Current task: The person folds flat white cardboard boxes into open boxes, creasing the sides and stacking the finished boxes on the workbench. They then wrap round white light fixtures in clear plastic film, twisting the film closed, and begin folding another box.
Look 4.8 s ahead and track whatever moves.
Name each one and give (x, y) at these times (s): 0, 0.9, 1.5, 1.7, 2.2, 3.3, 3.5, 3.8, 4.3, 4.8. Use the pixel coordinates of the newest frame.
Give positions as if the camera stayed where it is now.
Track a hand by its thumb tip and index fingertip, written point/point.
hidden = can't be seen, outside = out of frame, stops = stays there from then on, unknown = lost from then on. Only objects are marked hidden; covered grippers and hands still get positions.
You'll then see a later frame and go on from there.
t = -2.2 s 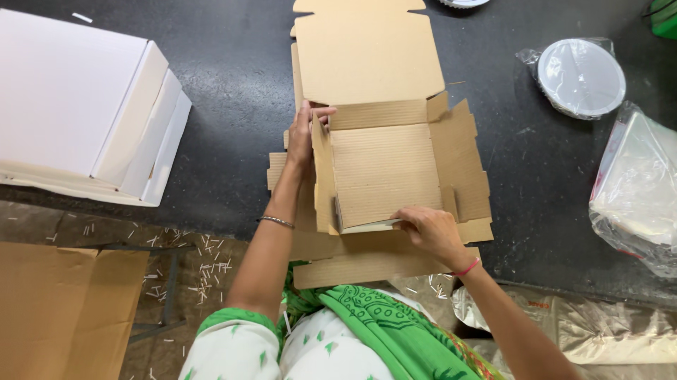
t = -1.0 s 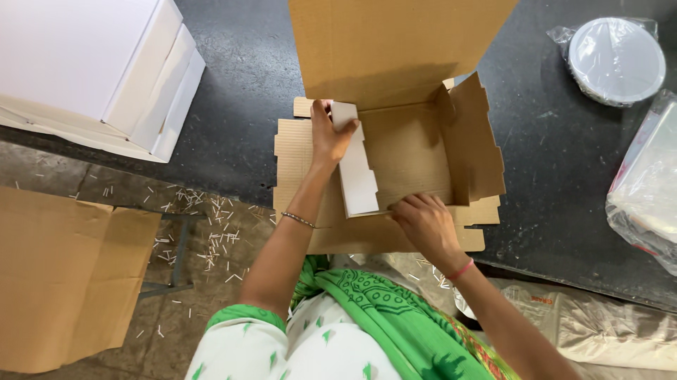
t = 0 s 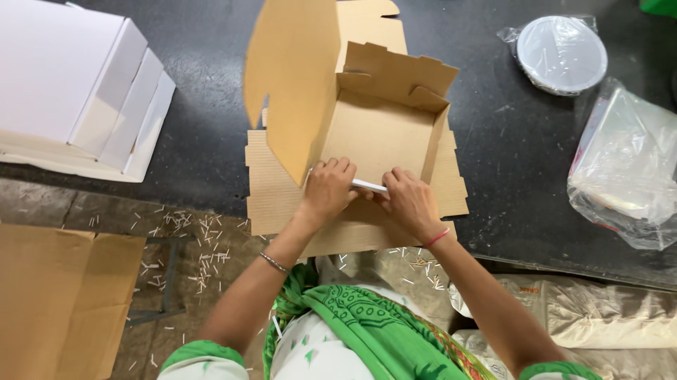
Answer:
white and brown cardboard mailer box: (379, 135) (366, 145) (367, 129) (366, 126) (364, 126) (345, 134) (347, 134) (353, 144) stops
round white light wrapped in plastic: (561, 54) (561, 54) hidden hidden hidden (576, 51) (578, 18) (508, 79) (361, 137) (346, 147)
left hand: (361, 191)/(349, 175) (315, 159)/(321, 159) (373, 199)/(366, 191) (369, 181)/(357, 171) (377, 181)/(371, 170) (392, 189)/(381, 161) (379, 186)/(375, 173) (382, 190)/(375, 183) (294, 151)/(286, 141) (271, 33)/(248, 17)
right hand: (378, 195)/(389, 190) (433, 184)/(425, 175) (440, 177)/(419, 171) (433, 165)/(420, 160) (405, 183)/(401, 158) (527, 67)/(546, 46) (578, 41)/(579, 35) (561, 68)/(556, 69) (407, 131)/(405, 119) (424, 14)/(435, 1)

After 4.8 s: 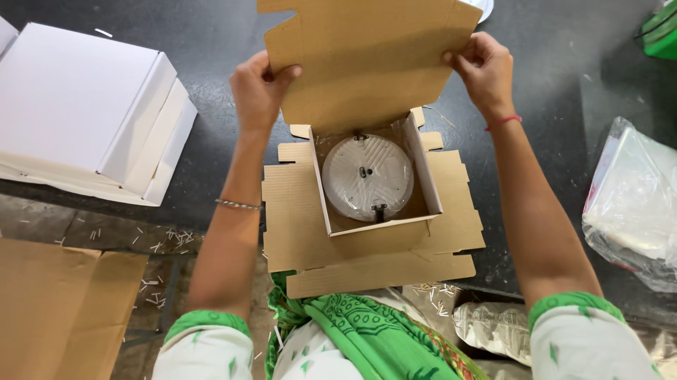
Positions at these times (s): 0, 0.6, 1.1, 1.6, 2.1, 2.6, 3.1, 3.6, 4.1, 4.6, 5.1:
white and brown cardboard mailer box: (372, 174) (374, 175) (370, 173) (371, 135) (381, 117) (384, 110) (389, 109) (386, 117) (384, 110) (376, 107) (381, 110)
left hand: (300, 67)/(279, 51) (312, 176)/(325, 159) (343, 243)/(330, 196) (322, 149)/(281, 100) (317, 93)/(310, 85) (318, 50)/(316, 50) (322, 48)/(320, 49) (327, 117)/(323, 94) (332, 149)/(312, 92) (306, 134)/(309, 80) (296, 164)/(312, 90)
right hand: (448, 53)/(459, 42) (455, 163)/(439, 143) (431, 224)/(426, 183) (461, 117)/(455, 94) (472, 73)/(466, 60) (475, 51)/(472, 42) (478, 52)/(475, 39) (470, 98)/(472, 79) (434, 123)/(462, 100) (437, 122)/(449, 116) (432, 196)/(421, 196)

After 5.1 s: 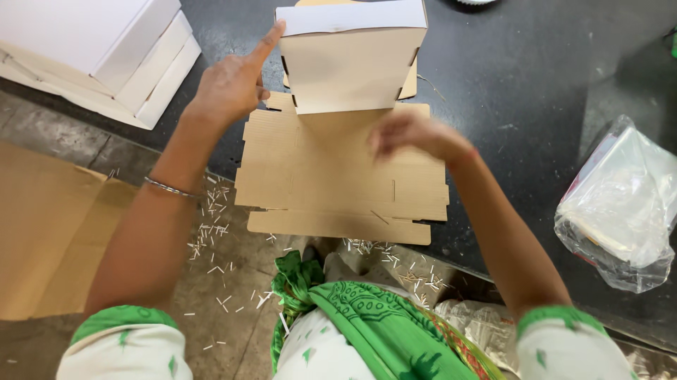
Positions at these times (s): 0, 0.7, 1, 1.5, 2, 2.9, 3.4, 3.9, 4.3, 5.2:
white and brown cardboard mailer box: (349, 57) (362, 114) (342, 127) (133, 11) outside (85, 12) (98, 25) stops
white and brown cardboard mailer box: (342, 156) (342, 156) (342, 156) (342, 156) (342, 156) (342, 156) (330, 142) (351, 149) (310, 168) (316, 157)
left hand: (264, 95)/(279, 23) (255, 181)/(289, 137) (233, 272)/(238, 265) (198, 171)/(174, 147) (130, 52)/(31, 36) (132, 67)/(49, 63) (211, 160)/(171, 141) (263, 159)/(230, 134) (227, 136)/(201, 120) (235, 204)/(233, 194)
right hand: (387, 147)/(379, 147) (443, 108)/(402, 123) (392, 128)/(377, 125) (185, 37)/(195, 44) outside outside (331, 50)/(340, 49) (411, 55)/(414, 77) outside/(470, 5) (419, 196)/(408, 187)

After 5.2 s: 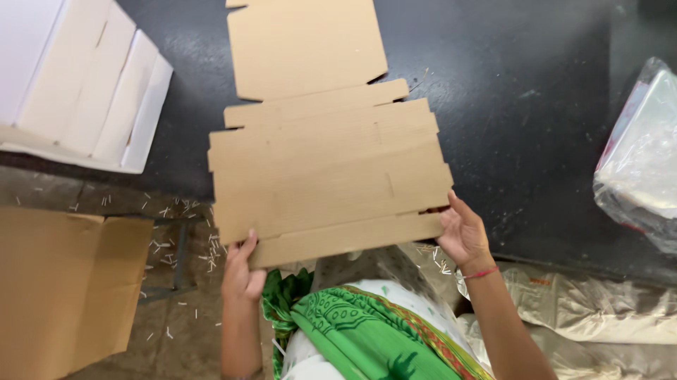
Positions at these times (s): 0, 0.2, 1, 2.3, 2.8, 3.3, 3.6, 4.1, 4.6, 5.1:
white and brown cardboard mailer box: (330, 169) (329, 164) (334, 160) (344, 169) (347, 157) (345, 156) (338, 147) (349, 158) (353, 159) (369, 165)
left hand: (252, 236)/(246, 222) (254, 228)/(247, 216) (293, 145)/(282, 135) (243, 65)/(269, 101) (259, 259)/(263, 249) (336, 245)/(335, 217) (320, 243)/(308, 212) (244, 77)/(272, 76) (253, 111)/(273, 115) (315, 133)/(291, 125)
right hand: (452, 194)/(436, 183) (434, 203)/(432, 187) (402, 129)/(383, 133) (397, 53)/(383, 86) (444, 222)/(436, 219) (369, 255)/(366, 228) (381, 228)/(363, 214) (390, 201)/(381, 198) (392, 208)/(367, 199) (368, 229)/(343, 225)

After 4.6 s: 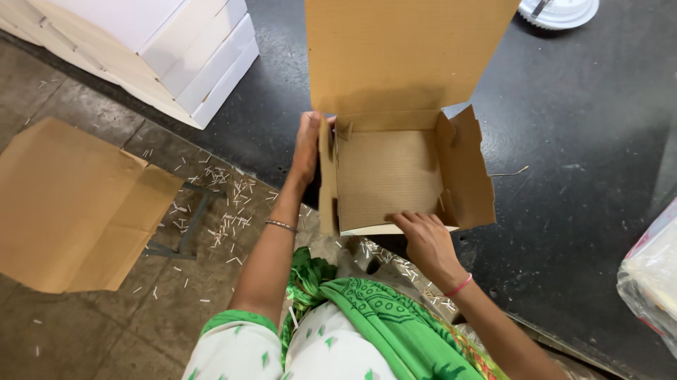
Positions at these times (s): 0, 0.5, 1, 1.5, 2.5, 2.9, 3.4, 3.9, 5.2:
white and brown cardboard mailer box: (389, 174) (402, 185) (401, 171) (419, 159) (415, 171) (413, 154) (406, 147) (397, 147) (326, 110)
left hand: (315, 106)/(329, 116) (361, 142)/(341, 130) (346, 144)/(331, 125) (396, 215)/(386, 187) (363, 194)/(373, 197) (404, 228)/(394, 203) (401, 209)/(396, 201) (396, 200)/(402, 181) (366, 146)/(363, 128)
right hand: (410, 233)/(389, 217) (381, 244)/(359, 233) (349, 240)/(366, 215) (420, 222)/(417, 209) (502, 210)/(486, 187) (482, 218)/(467, 195) (468, 199)/(451, 191) (461, 185)/(439, 165) (471, 304)/(465, 286)

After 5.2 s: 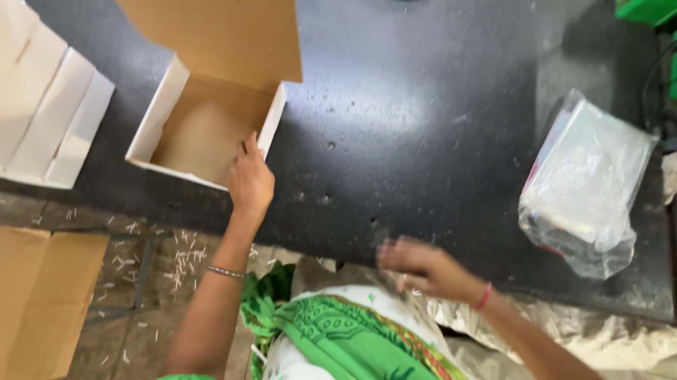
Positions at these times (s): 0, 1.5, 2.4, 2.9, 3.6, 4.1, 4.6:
round white light fixture: hidden (417, 31) (464, 98) (485, 63) stops
round white light fixture: hidden outside outside (370, 142) (389, 131) (429, 147) (429, 147)
pack of clear plastic bags: (584, 182) (584, 182) (584, 182) (584, 182) (584, 182) (587, 178) (605, 194)
left hand: (261, 152)/(252, 135) (345, 137)/(336, 119) (371, 3)/outside (317, 152)/(320, 143) (336, 136)/(335, 115) (558, 245)/(587, 225) (509, 213)/(515, 209)
right hand: (397, 278)/(391, 263) (443, 39)/(446, 32) (454, 140)/(454, 131) (325, 164)/(325, 129) (466, 271)/(465, 253) (578, 238)/(585, 233) (624, 265)/(636, 244)

